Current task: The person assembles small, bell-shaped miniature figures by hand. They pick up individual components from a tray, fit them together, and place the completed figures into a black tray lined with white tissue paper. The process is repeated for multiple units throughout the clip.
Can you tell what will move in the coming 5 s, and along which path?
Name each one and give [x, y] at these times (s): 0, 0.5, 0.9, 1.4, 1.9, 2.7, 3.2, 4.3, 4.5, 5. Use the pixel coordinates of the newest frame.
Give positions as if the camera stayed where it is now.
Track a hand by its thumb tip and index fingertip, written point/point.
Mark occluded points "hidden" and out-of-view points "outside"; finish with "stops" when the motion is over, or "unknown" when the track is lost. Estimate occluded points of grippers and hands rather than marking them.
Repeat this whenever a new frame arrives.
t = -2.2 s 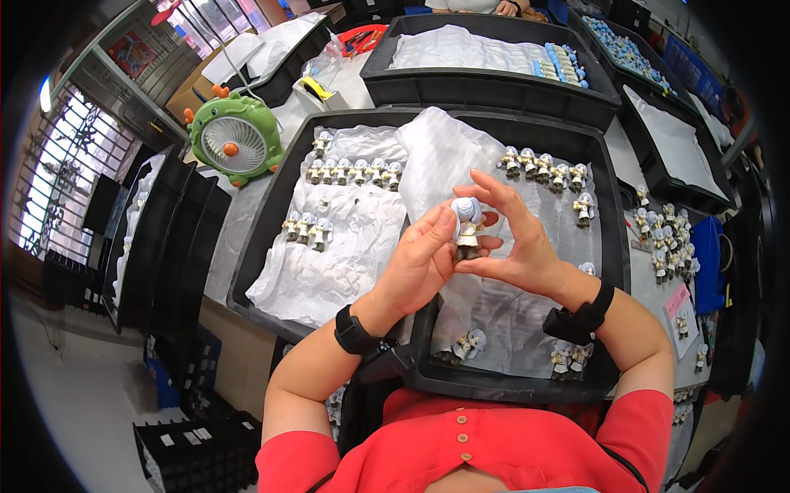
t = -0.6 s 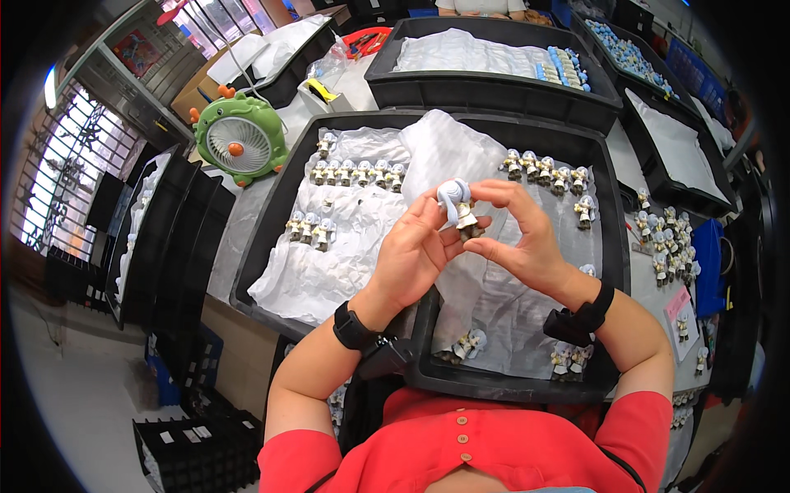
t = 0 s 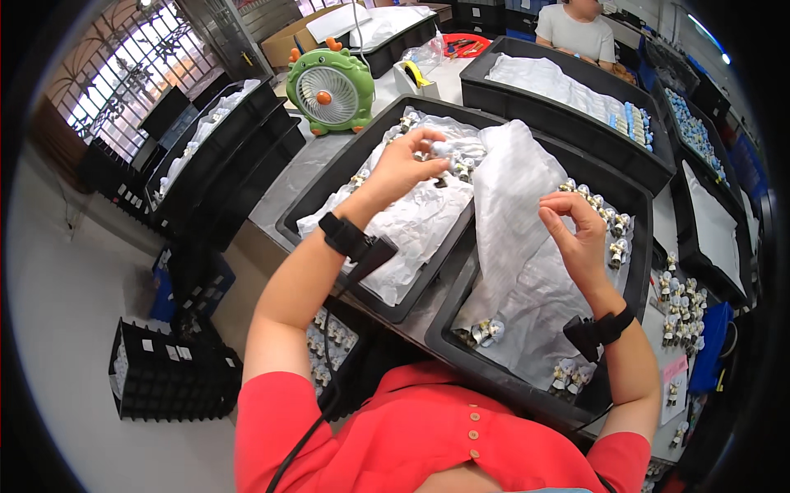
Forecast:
white figurine with pale blue hair: [430, 160] [408, 195] [396, 204] stops
white figurine with pale blue hair: [618, 253] [618, 253] [618, 253] [618, 244] [532, 218] [529, 218] [527, 219] [527, 216] [527, 217] [533, 219]
left hand: [449, 163]/[445, 143] [410, 203]/[414, 185] [400, 203]/[400, 183] [542, 258]/[551, 247] [529, 214]/[543, 197] [533, 229]/[539, 205] [534, 231]/[541, 203] [524, 204]/[543, 193] [521, 201]/[545, 195] [517, 203]/[539, 199]
right hand: [545, 211]/[545, 207] [557, 205]/[557, 201] [558, 216]/[562, 208] [607, 250]/[613, 234] [541, 236]/[547, 198] [521, 261]/[539, 200] [521, 259]/[540, 199] [524, 253]/[552, 186] stops

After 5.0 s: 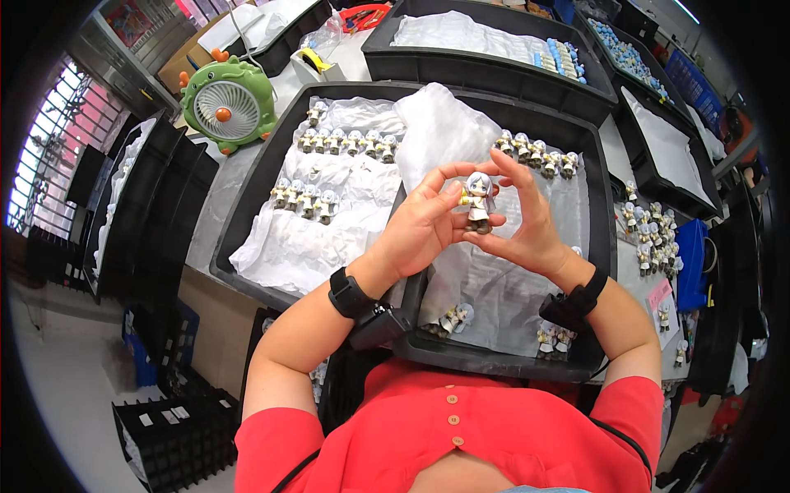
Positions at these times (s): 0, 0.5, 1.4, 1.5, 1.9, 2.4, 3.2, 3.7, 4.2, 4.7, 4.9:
white figurine with pale blue hair: [478, 202] [478, 208] [475, 209] [475, 208] [464, 193] [468, 181] [338, 201] [344, 203] [341, 212] stops
left hand: [454, 180]/[477, 166] [463, 185]/[485, 179] [467, 189]/[497, 181] [467, 187]/[495, 179] [449, 178]/[475, 166] [464, 186]/[463, 145] [345, 205]/[341, 185] [347, 206]/[339, 188] outside/[573, 487] outside outside
right hand: [475, 233]/[492, 152] [475, 239]/[494, 159] [468, 249]/[498, 148] [469, 247]/[496, 149] [475, 232]/[486, 201] [488, 213]/[494, 185] [504, 187]/[502, 169] [508, 184]/[506, 168] [513, 176]/[510, 163] [506, 170]/[503, 162] [507, 223]/[505, 212]

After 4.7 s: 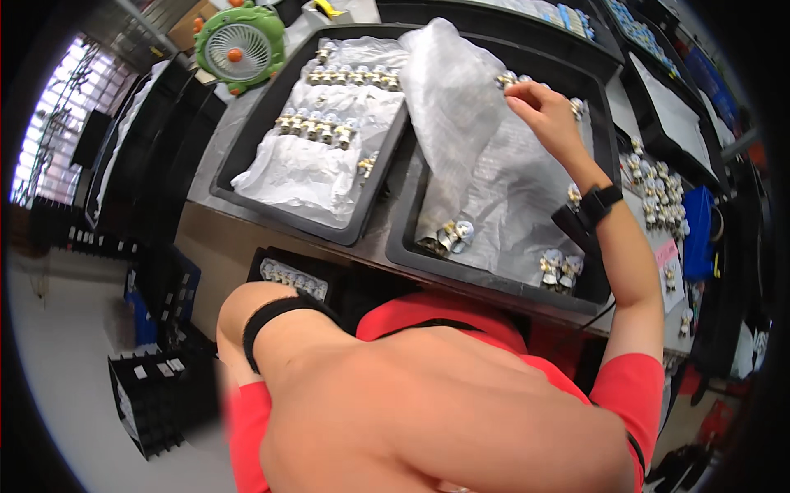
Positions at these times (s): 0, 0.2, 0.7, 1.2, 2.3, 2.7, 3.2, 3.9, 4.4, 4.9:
white figurine with pale blue hair: [551, 269] [551, 269] [552, 271] [548, 251] [483, 75] [475, 95] [482, 86] [475, 88] stops
left hand: outside outside outside outside [391, 51]/[419, 56] [460, 91]/[482, 98] [467, 87]/[488, 96] [472, 96]/[485, 97] [455, 81]/[481, 83] [454, 82]/[479, 85]
right hand: [511, 100]/[508, 95] [511, 151]/[509, 143] [547, 269]/[548, 241] [554, 267]/[550, 236] [484, 104]/[477, 48] [472, 130]/[469, 64] [469, 146]/[474, 67] [459, 146]/[468, 80] stops

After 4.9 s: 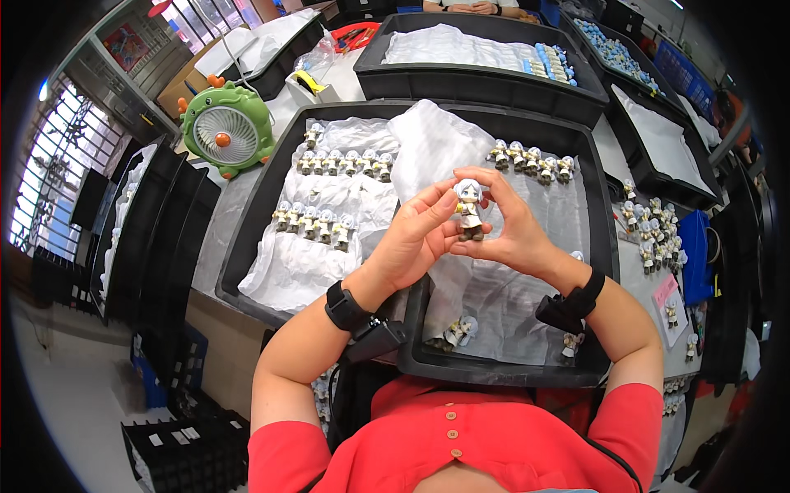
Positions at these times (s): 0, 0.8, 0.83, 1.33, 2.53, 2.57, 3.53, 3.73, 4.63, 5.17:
white figurine with pale blue hair: [469, 210] [466, 214] [466, 213] [466, 212] [469, 207] [469, 207] [471, 207] [464, 207] [366, 211] [370, 232]
left hand: [445, 189]/[469, 179] [455, 195]/[477, 188] [453, 194]/[476, 188] [448, 189]/[476, 187] [442, 185]/[474, 180] [442, 185]/[474, 180] [446, 192]/[470, 179] [449, 197]/[467, 178] [369, 216]/[358, 196] [372, 230]/[363, 214]
right hand: [457, 248]/[460, 176] [458, 250]/[462, 177] [458, 251]/[462, 176] [456, 250]/[461, 177] [458, 250]/[461, 172] [459, 250]/[461, 172] [461, 247]/[464, 172] [458, 247]/[458, 171] [470, 214]/[465, 183] [470, 216]/[464, 197]

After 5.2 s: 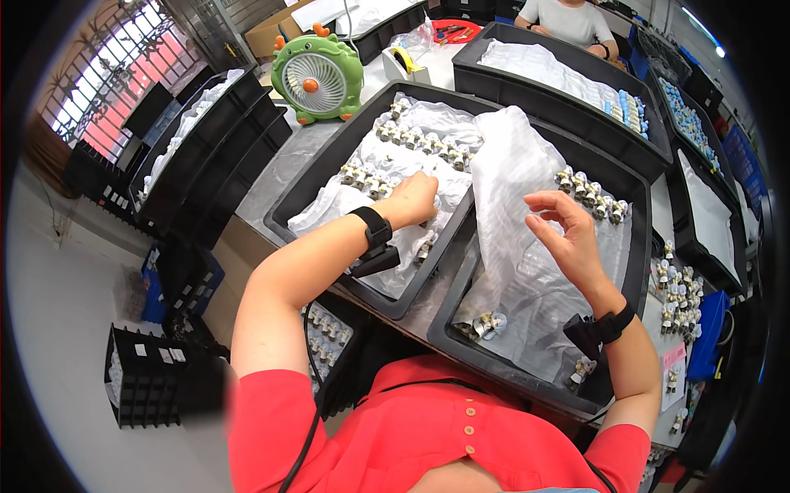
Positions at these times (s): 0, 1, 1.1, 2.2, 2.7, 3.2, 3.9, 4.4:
white figurine with pale blue hair: [486, 325] [488, 321] [487, 321] [537, 208] [539, 211] [536, 213] stops
left hand: [431, 210]/[427, 193] [540, 193]/[547, 194] [546, 200]/[553, 201] [524, 199]/[532, 194] [528, 202]/[535, 191] [534, 213]/[534, 192] stops
right hand: [532, 219]/[530, 202] [498, 326]/[491, 304] [496, 326]/[489, 304] [540, 221]/[545, 190] [547, 220]/[545, 189] [545, 223]/[541, 189] stops

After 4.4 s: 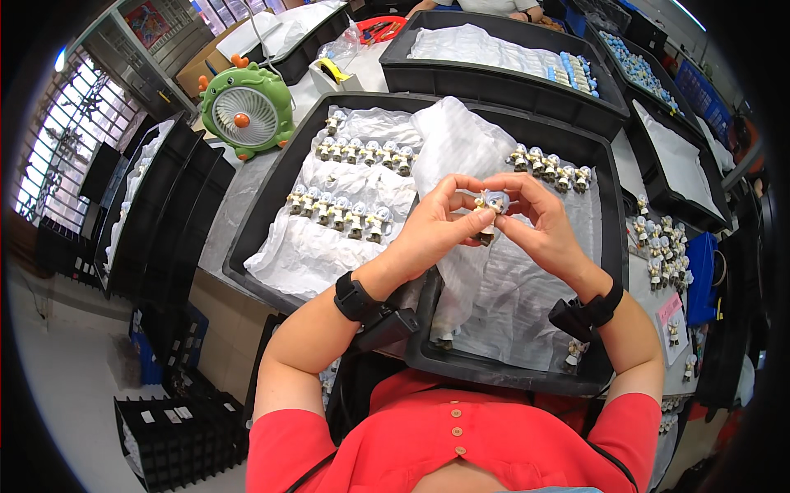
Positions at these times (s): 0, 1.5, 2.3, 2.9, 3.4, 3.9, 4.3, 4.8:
left hand: [489, 211]/[485, 189] [473, 186]/[479, 189] [480, 192]/[483, 190] [479, 194]/[482, 191] [472, 189]/[485, 185] stops

